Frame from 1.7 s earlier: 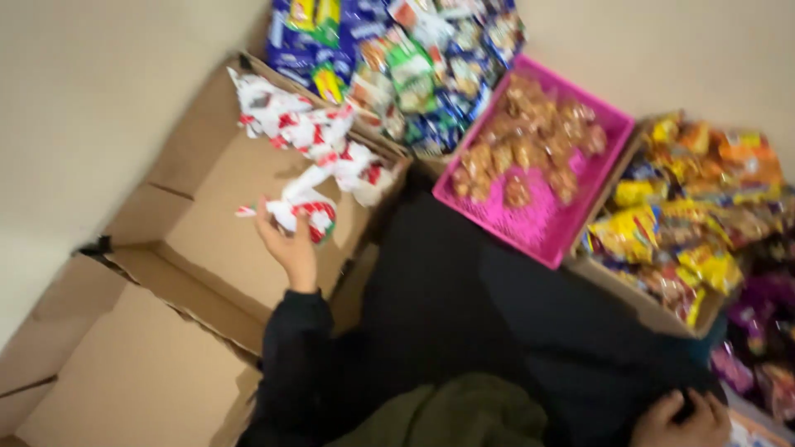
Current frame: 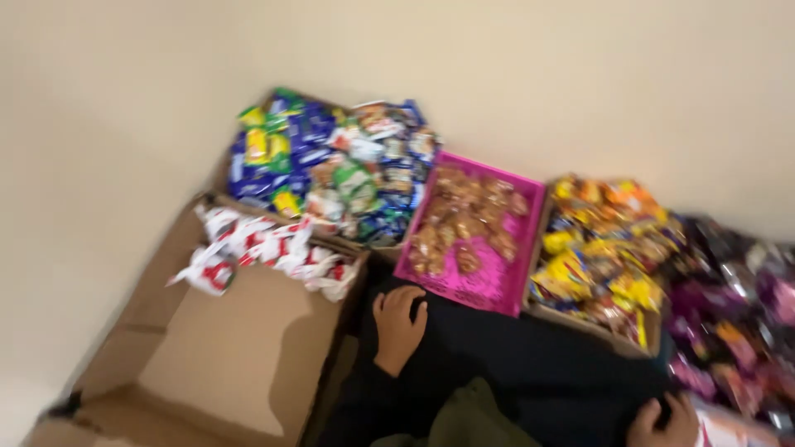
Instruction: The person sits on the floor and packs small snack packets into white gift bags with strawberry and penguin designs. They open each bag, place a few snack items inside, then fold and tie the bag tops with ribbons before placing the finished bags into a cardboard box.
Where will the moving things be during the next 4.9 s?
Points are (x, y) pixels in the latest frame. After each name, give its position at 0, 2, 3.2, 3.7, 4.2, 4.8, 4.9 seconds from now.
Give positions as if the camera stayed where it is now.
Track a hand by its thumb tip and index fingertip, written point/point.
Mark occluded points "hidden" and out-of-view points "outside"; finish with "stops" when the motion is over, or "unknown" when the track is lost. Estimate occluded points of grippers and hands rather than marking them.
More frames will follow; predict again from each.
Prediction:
white strawberry gift bag with long ears: hidden hidden (588, 409) (596, 391) (563, 376) (500, 332) (495, 323)
right hand: (661, 406)/(673, 398) outside (589, 402)/(596, 401) (613, 386)/(603, 399) (566, 383)/(570, 390) (523, 333)/(526, 344) (524, 319)/(524, 330)

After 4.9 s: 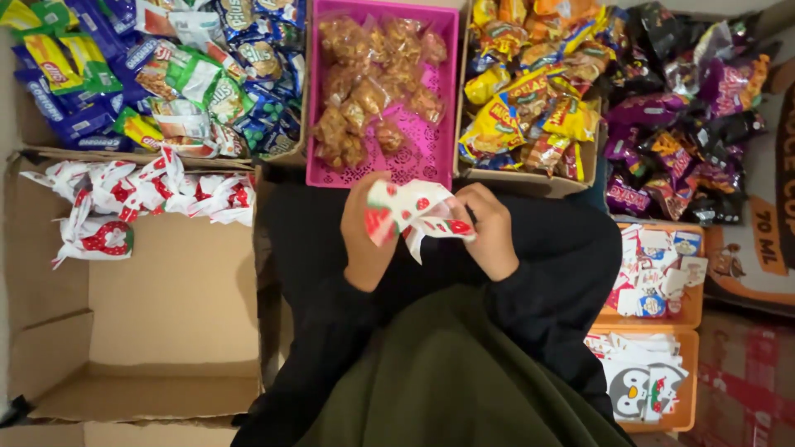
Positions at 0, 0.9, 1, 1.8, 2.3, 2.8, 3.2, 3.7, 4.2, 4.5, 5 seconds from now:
white strawberry gift bag with long ears: (416, 214) (335, 167) (343, 170) (446, 190) (450, 168) (435, 167) (440, 183) (448, 160) (455, 165) (448, 191) (421, 207)
clear packet of brown snacks: (389, 134) (394, 148) (398, 154) (467, 173) (486, 143) (483, 163) (469, 156) (461, 159) (453, 162) (447, 164) (420, 174)
left hand: (406, 202)/(379, 174) (316, 173)/(305, 133) (321, 175)/(315, 142) (422, 190)/(453, 153) (438, 178)/(460, 147) (436, 173)/(441, 147) (439, 160)/(442, 135) (468, 173)/(457, 146) (441, 201)/(474, 144) (433, 190)/(455, 135) (419, 196)/(433, 172)
right hand: (448, 200)/(451, 211) (392, 170)/(408, 128) (390, 170)/(404, 142) (487, 145)/(490, 111) (504, 146)/(496, 156) (506, 165)/(517, 165) (501, 146)/(498, 151) (448, 195)/(457, 196) (447, 193)/(437, 183) (470, 198)/(441, 181) (440, 178)/(446, 162)

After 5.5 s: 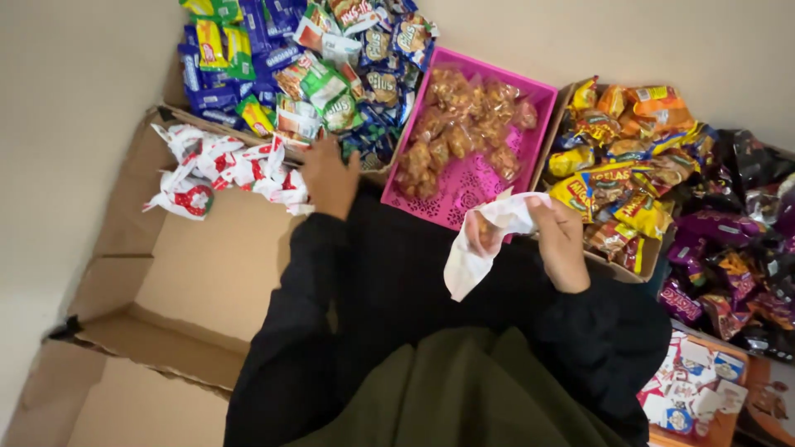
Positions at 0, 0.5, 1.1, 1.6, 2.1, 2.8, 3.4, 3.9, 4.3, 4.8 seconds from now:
white strawberry gift bag with long ears: (489, 230) (478, 220) (513, 230) (477, 229) (453, 231) (426, 188) (447, 184) (480, 243) (515, 370) (570, 423)
clear packet of brown snacks: (483, 231) (471, 221) hidden hidden hidden hidden hidden hidden hidden hidden
red, white and green snack packet: hidden (330, 138) (469, 234) (452, 247) (434, 226) (432, 184) (454, 181) (482, 245) hidden hidden
yellow and green snack packet: (256, 115) (256, 115) (256, 115) (256, 115) (256, 115) (266, 113) (259, 119) (418, 284) (478, 347) (551, 402)
left hand: (358, 154)/(340, 141) (338, 144)/(322, 141) (472, 255)/(458, 214) (461, 238)/(458, 202) (438, 226)/(426, 204) (252, 107)/(232, 82) (261, 136)/(243, 127) (411, 291)/(384, 262) (476, 352)/(452, 319) (553, 416)/(570, 395)
right hand: (529, 194)/(518, 211) (530, 187)/(517, 193) (544, 209)/(529, 214) (466, 252)/(458, 255) (478, 213)/(465, 218) (477, 163)/(465, 160) (503, 158)/(492, 149) (528, 235)/(512, 232) (539, 344)/(524, 340) (608, 409)/(590, 403)

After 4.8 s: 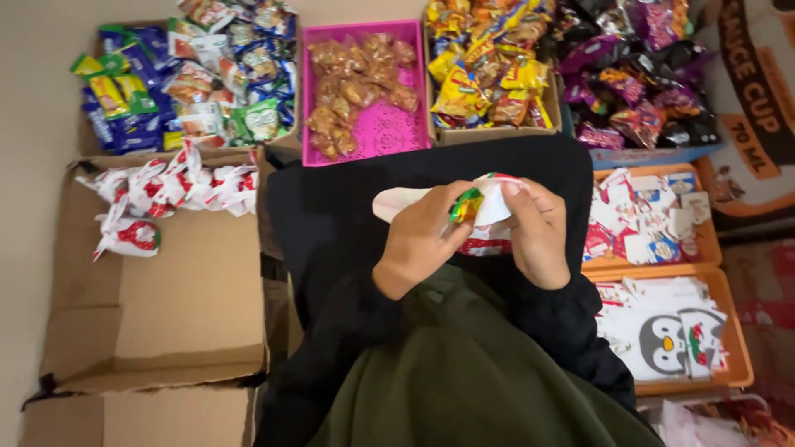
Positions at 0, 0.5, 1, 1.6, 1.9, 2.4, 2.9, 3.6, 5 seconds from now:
white strawberry gift bag with long ears: (488, 214) (559, 213) (571, 218) (556, 222) (566, 223) (558, 221) (564, 229) (548, 232) (547, 250)
red, white and green snack packet: hidden hidden hidden (544, 222) (557, 222) (555, 213) (564, 229) (545, 233) hidden
yellow and green snack packet: (466, 206) (549, 212) (569, 217) (562, 228) (578, 228) (572, 231) (586, 238) (562, 240) hidden
left hand: (476, 220)/(472, 185) (560, 247)/(557, 189) (567, 236)/(574, 206) (530, 241)/(482, 166) (506, 193)/(512, 196) (529, 189)/(537, 194) (542, 220)/(558, 174) (556, 137)/(558, 146) (542, 213)/(546, 203)
right hand: (508, 182)/(495, 188) (597, 195)/(581, 202) (613, 209)/(594, 215) (631, 220)/(618, 229) (635, 212)/(648, 218) (540, 239)/(604, 201) (547, 250)/(596, 204) (534, 252)/(578, 200) (614, 227)/(610, 223)

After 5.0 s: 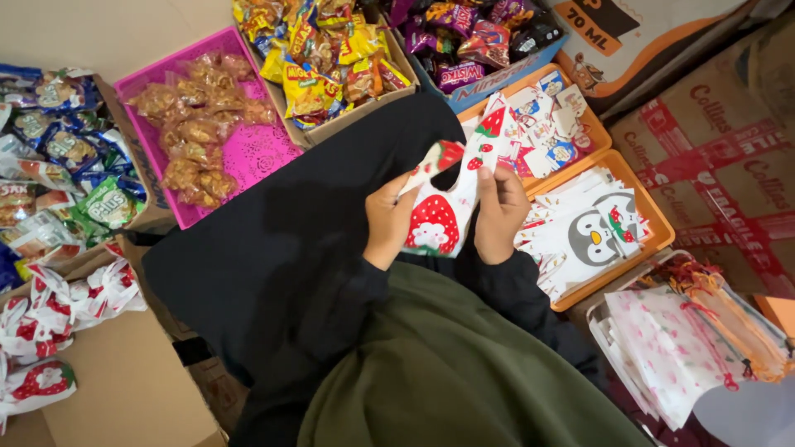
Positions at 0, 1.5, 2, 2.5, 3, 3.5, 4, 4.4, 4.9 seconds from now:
white strawberry gift bag with long ears: (440, 217) (422, 205) (435, 202) (440, 204) (446, 202) (459, 202) (460, 205) stops
red and white paper gift tag: hidden (489, 173) (547, 153) (539, 151) (523, 153) (514, 170) (533, 174) (514, 176) (502, 194)
left hand: (420, 183)/(421, 172) (396, 170)/(405, 170) (415, 165)/(423, 166) (426, 170)/(431, 164) (437, 173)/(440, 165) (501, 163)/(496, 143) (481, 155)/(468, 147) (512, 175)/(509, 153) (496, 161)/(494, 139)
right hand: (486, 170)/(482, 168) (508, 167)/(509, 168) (559, 138)/(556, 143) (557, 115)/(550, 122) (525, 126)/(518, 132) (512, 142)/(502, 157) (535, 166)/(532, 166) (516, 167)/(509, 166) (509, 155)/(517, 154)

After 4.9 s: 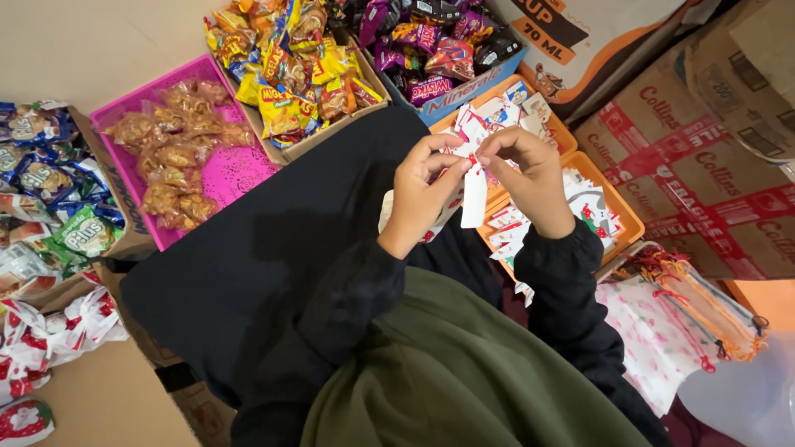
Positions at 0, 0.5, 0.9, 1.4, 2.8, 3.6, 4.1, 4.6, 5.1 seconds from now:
white strawberry gift bag with long ears: (432, 211) (436, 210) (435, 204) (428, 205) (454, 201) (431, 211) (450, 204) (431, 222) (440, 205)
red and white paper gift tag: (475, 194) (501, 171) (492, 176) hidden (459, 191) hidden hidden hidden (482, 165)
left hand: (467, 163)/(462, 143) (482, 170)/(481, 156) (481, 170)/(480, 149) (481, 171)/(488, 157) (461, 215)/(450, 189) (427, 169)/(432, 167) (461, 181)/(459, 185) (446, 173)/(456, 175) (443, 161)/(449, 159)
right hand: (478, 157)/(485, 155) (516, 142)/(523, 135) (489, 161)/(496, 152) (476, 174)/(476, 170) (485, 163)/(491, 167) (468, 177)/(465, 176) (468, 185)/(460, 151) (469, 186)/(459, 178) (464, 185)/(458, 174)

